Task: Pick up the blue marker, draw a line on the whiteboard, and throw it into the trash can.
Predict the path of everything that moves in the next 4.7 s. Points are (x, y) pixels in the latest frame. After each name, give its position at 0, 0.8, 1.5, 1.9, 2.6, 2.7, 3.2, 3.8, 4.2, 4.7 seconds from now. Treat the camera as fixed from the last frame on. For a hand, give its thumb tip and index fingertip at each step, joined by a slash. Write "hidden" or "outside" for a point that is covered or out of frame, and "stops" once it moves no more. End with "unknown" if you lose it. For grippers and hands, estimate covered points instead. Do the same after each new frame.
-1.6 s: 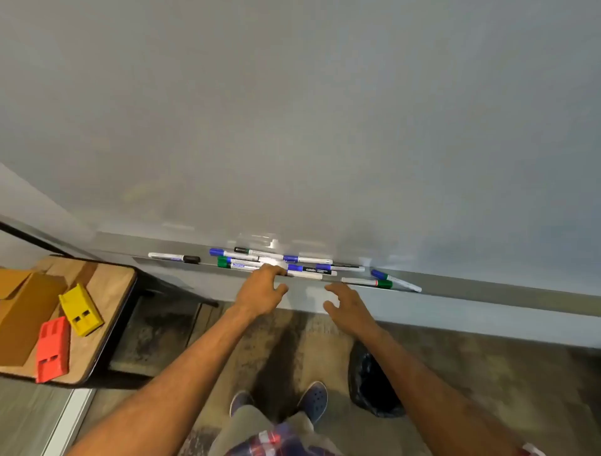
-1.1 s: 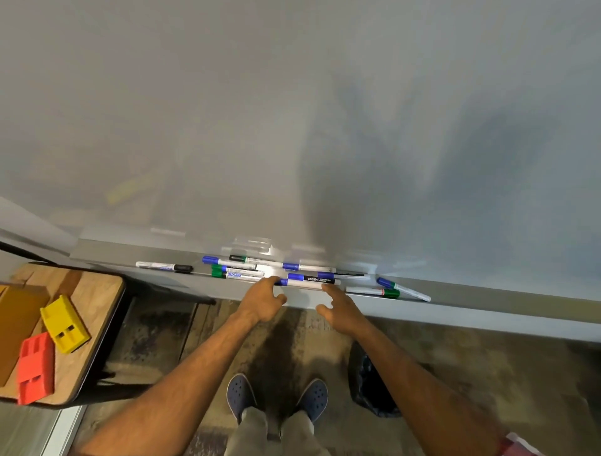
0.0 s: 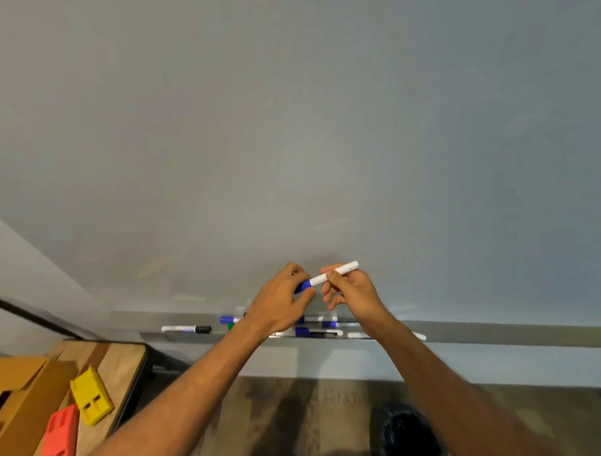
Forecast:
white marker with blue cap: (328, 276) (351, 221) (378, 117) (372, 18) (339, 81) (330, 105) (332, 42) (322, 23) (319, 155) outside
left hand: (313, 288)/(313, 288) (311, 236)/(315, 208) (174, 6)/outside (239, 2)/outside (239, 4)/outside (239, 3)/outside (236, 5)/outside stops
right hand: (330, 273)/(320, 275) (349, 215)/(339, 217) (371, 108)/(361, 110) outside (326, 74)/(324, 53) (316, 103)/(313, 85) (316, 34)/(325, 1) (307, 18)/outside (309, 151)/(309, 135) outside

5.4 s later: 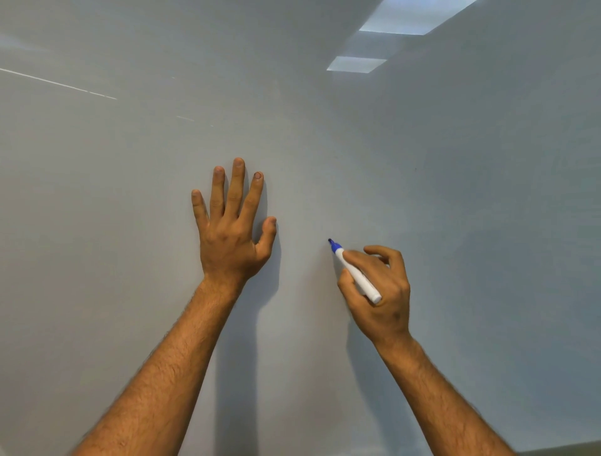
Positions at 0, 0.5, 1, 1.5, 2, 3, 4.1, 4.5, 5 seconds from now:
white marker with blue cap: (355, 271) (326, 325) (379, 318) (361, 320) (358, 326) (372, 376) outside outside outside
left hand: (268, 214)/(251, 172) (243, 223)/(248, 173) (235, 246)/(253, 206) (286, 340)/(287, 279) (299, 340)/(293, 277) (364, 379)/(361, 378) outside outside outside
right hand: (352, 268)/(349, 254) (324, 323)/(318, 308) (374, 325)/(364, 312) (376, 317)/(378, 319) (381, 316)/(377, 322) (390, 370)/(383, 370) outside outside outside

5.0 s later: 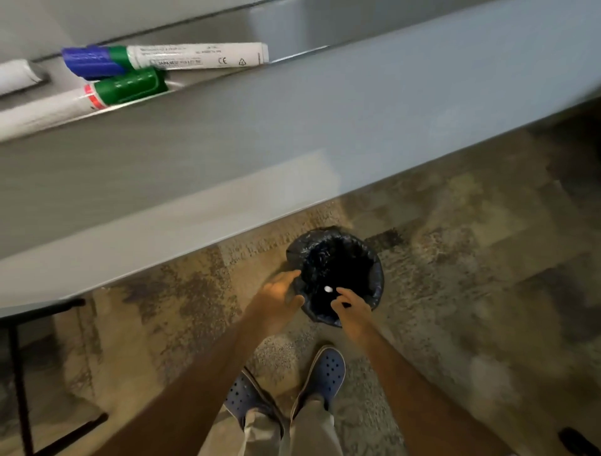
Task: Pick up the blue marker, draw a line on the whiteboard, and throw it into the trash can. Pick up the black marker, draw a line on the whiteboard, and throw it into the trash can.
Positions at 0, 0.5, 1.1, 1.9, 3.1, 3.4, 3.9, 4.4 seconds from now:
left hand: (302, 294)/(298, 270) (274, 302)/(267, 254) unknown
right hand: (335, 301)/(336, 290) (299, 291)/(294, 275) unknown

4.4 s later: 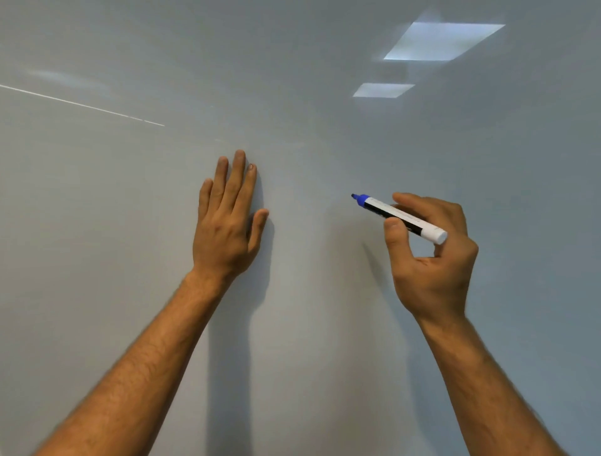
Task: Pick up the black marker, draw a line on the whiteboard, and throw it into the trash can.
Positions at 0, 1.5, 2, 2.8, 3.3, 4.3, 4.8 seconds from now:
black-labelled marker with blue cap: (400, 218) (376, 207) (354, 252) (384, 200) (345, 242) (334, 364) (334, 438)
left hand: (259, 204)/(244, 165) (263, 209)/(244, 167) (262, 210)/(244, 168) (261, 212)/(244, 170) (260, 212)/(244, 170) (250, 330)/(269, 299) (308, 439)/(311, 379)
right hand: (395, 218)/(397, 197) (362, 218)/(372, 189) (346, 259)/(351, 237) (372, 209)/(382, 188) (342, 248)/(346, 225) (329, 368)/(322, 359) (349, 433)/(328, 431)

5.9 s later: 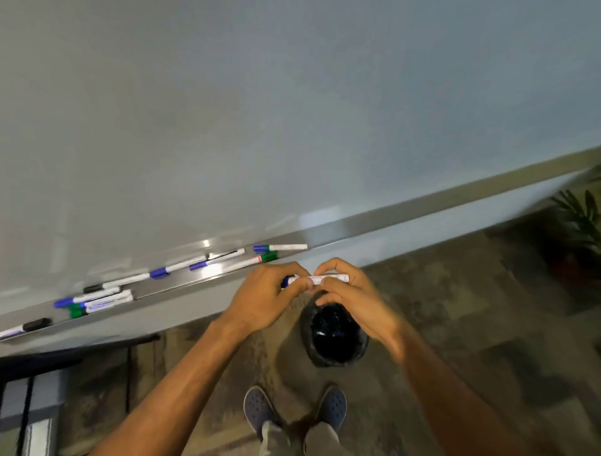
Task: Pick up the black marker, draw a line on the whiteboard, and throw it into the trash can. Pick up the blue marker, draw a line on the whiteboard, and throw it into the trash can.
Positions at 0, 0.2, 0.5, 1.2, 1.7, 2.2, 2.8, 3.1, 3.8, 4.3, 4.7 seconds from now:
black-labelled marker with blue cap: (316, 280) (334, 296) (328, 317) (327, 336) (327, 336) (327, 336) hidden hidden hidden hidden hidden
white marker with dark blue cap: (87, 297) (87, 297) (87, 297) (87, 297) (87, 297) (87, 297) (87, 297) (87, 297) (86, 297) (100, 279) (109, 245)
left hand: (313, 278)/(313, 281) (327, 291)/(325, 294) (327, 309)/(326, 311) (305, 322)/(303, 305) (284, 304)/(283, 280) (181, 306)/(181, 279) (69, 334)/(70, 310) (59, 329)/(53, 303) (47, 317)/(45, 297) (43, 300)/(49, 292) (53, 271)/(71, 257)
right hand: (322, 282)/(318, 279) (334, 296)/(332, 293) (332, 315)/(329, 314) (331, 338)/(337, 336) (304, 313)/(302, 299) (232, 289)/(225, 281) (137, 311)/(142, 300) (112, 312)/(126, 290) (99, 301)/(108, 290) (107, 276)/(108, 271) (84, 246)/(77, 247)

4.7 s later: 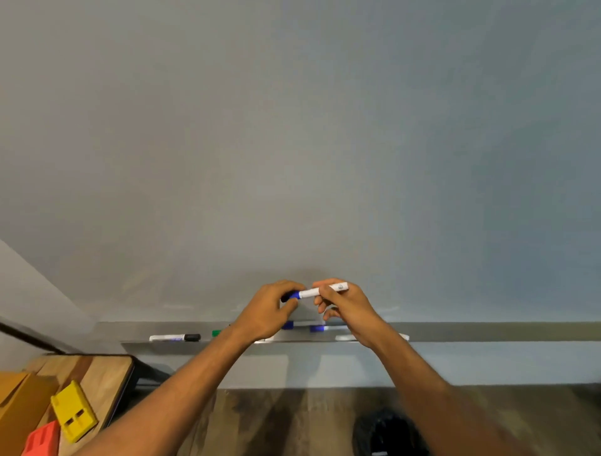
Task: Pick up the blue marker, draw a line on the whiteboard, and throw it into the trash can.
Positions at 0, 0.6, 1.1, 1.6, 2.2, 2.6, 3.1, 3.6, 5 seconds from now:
white marker with dark blue cap: (315, 291) (384, 232) (418, 178) (423, 120) outside (385, 76) (298, 160) outside outside
left hand: (297, 298)/(307, 293) (386, 247)/(393, 236) outside outside outside outside outside outside outside
right hand: (321, 288)/(314, 288) (400, 226)/(384, 229) (432, 170)/(416, 171) (416, 105)/(417, 93) outside (381, 59)/(385, 45) (293, 148)/(294, 132) outside outside

